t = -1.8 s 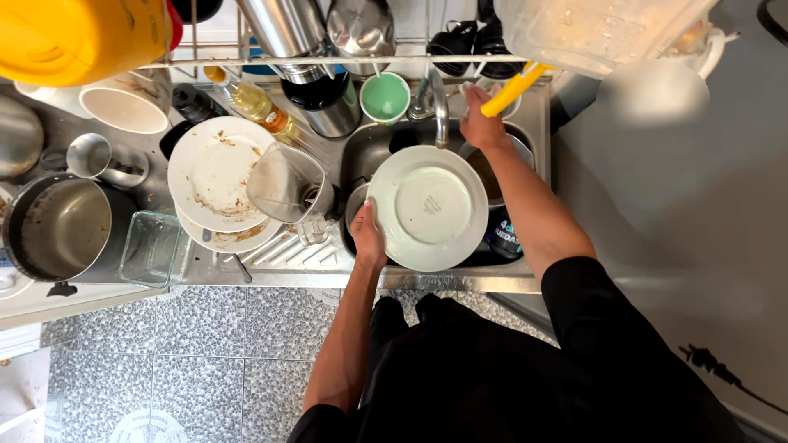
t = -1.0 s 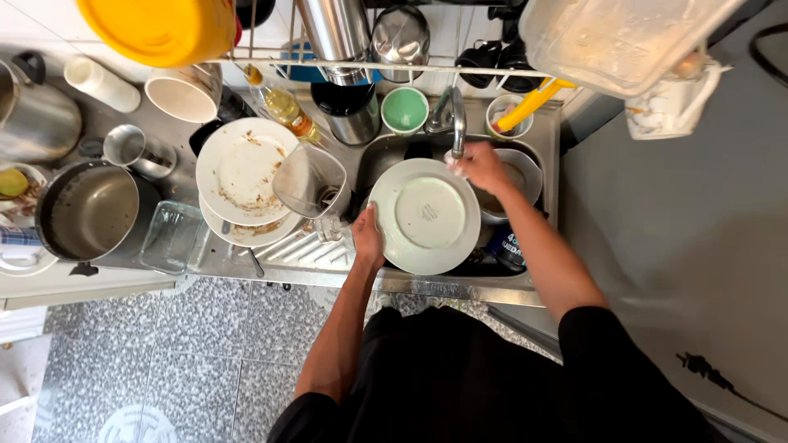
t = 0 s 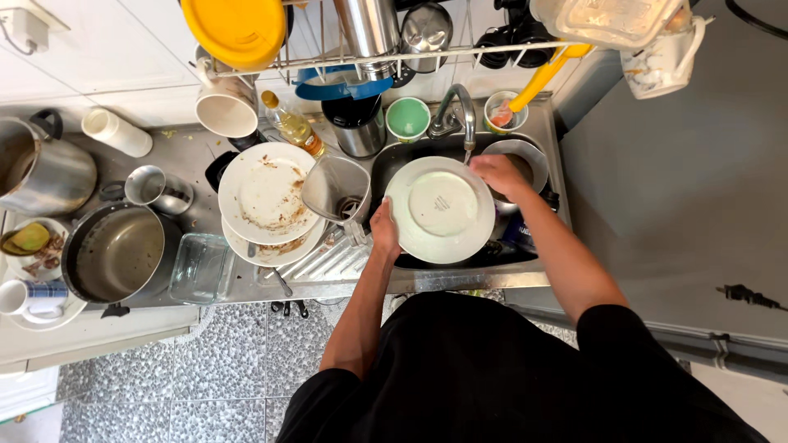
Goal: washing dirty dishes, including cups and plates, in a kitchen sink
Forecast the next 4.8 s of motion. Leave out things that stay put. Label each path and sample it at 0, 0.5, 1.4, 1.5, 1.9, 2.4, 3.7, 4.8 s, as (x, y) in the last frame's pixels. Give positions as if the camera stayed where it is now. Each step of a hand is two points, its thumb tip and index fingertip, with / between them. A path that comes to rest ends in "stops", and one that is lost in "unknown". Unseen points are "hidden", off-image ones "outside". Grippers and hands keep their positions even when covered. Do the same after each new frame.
white ceramic plate: (440, 209) (463, 188) (509, 180) (508, 174) (496, 163) (456, 169) (419, 181) (440, 184)
left hand: (388, 195)/(399, 200) (418, 177)/(423, 183) (452, 181)/(451, 172) (450, 175)/(449, 167) (466, 167)/(451, 158) (444, 175)/(427, 168) (419, 187)/(404, 189) (430, 188)/(412, 189)
right hand: (468, 164)/(470, 162) (484, 174)/(500, 161) (532, 165)/(556, 146) (532, 160)/(556, 143) (522, 148)/(543, 132) (488, 134)/(492, 130) (500, 132)/(465, 135) (477, 158)/(478, 158)

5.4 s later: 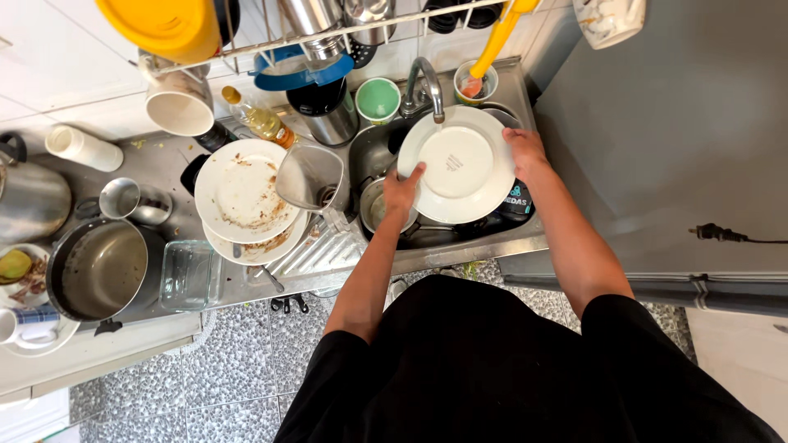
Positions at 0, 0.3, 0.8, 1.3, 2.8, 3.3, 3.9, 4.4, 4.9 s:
white ceramic plate: (457, 164) (476, 164) (476, 138) (444, 150) (458, 188) (461, 169) (474, 161) (467, 141) (435, 145)
left hand: (426, 163)/(411, 171) (421, 169)/(422, 166) (433, 172)/(425, 157) (413, 166)/(411, 163) (471, 213)/(470, 212) (453, 227)/(452, 204) (427, 183)/(421, 175) (414, 176)/(412, 158) (402, 153)/(395, 147)
right hand: (498, 126)/(500, 131) (522, 125)/(521, 129) (531, 111)/(528, 115) (478, 114)/(479, 116) (518, 168)/(488, 165) (497, 186)/(498, 161) (511, 162)/(517, 139) (504, 135)/(511, 130) (470, 139)/(475, 137)

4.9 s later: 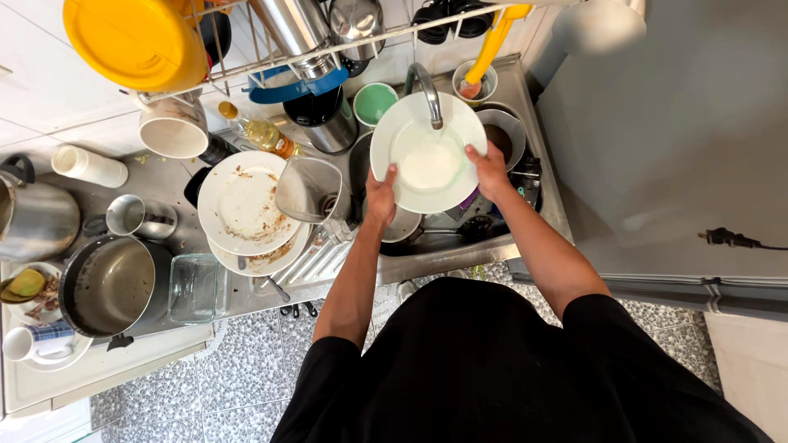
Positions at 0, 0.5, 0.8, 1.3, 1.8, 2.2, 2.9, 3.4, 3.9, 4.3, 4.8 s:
white ceramic plate: (428, 153) (405, 159) (397, 163) (407, 181) (435, 177) (451, 183) (450, 172) (454, 149) (431, 174) (411, 180) (425, 180)
left hand: (395, 162)/(388, 156) (371, 168)/(374, 176) (364, 174)/(367, 176) (366, 188)/(366, 190) (406, 191)/(382, 185) (426, 166)/(399, 160) (408, 152)/(399, 146) (414, 179)/(410, 171) (386, 174)/(392, 170) (369, 182)/(373, 178) (384, 178)/(388, 174)
right hand: (463, 145)/(469, 142) (420, 190)/(444, 153) (414, 187)/(434, 168) (436, 185)/(451, 178) (469, 171)/(479, 162) (481, 179)/(490, 165) (482, 172)/(490, 160) (487, 167)/(498, 152) (435, 155)/(454, 127) (398, 210)/(384, 188) (396, 188)/(383, 160)

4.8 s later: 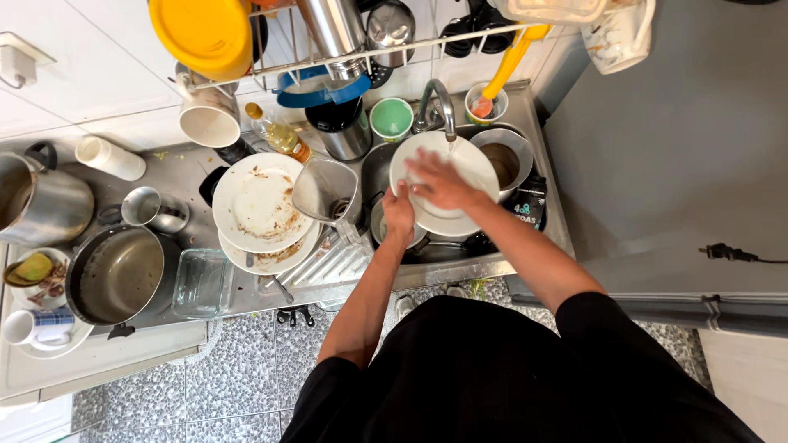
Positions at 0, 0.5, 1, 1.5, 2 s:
white ceramic plate: (443, 183) (425, 181) (417, 199) (450, 204) (460, 178)
left hand: (404, 179)/(407, 176) (394, 180)/(391, 172) (392, 200)/(390, 176) (433, 230)/(453, 216) (432, 233)/(438, 201)
right hand: (415, 189)/(404, 161) (455, 209)/(447, 188) (439, 177)/(444, 171) (488, 175)/(473, 172) (495, 193)/(500, 185)

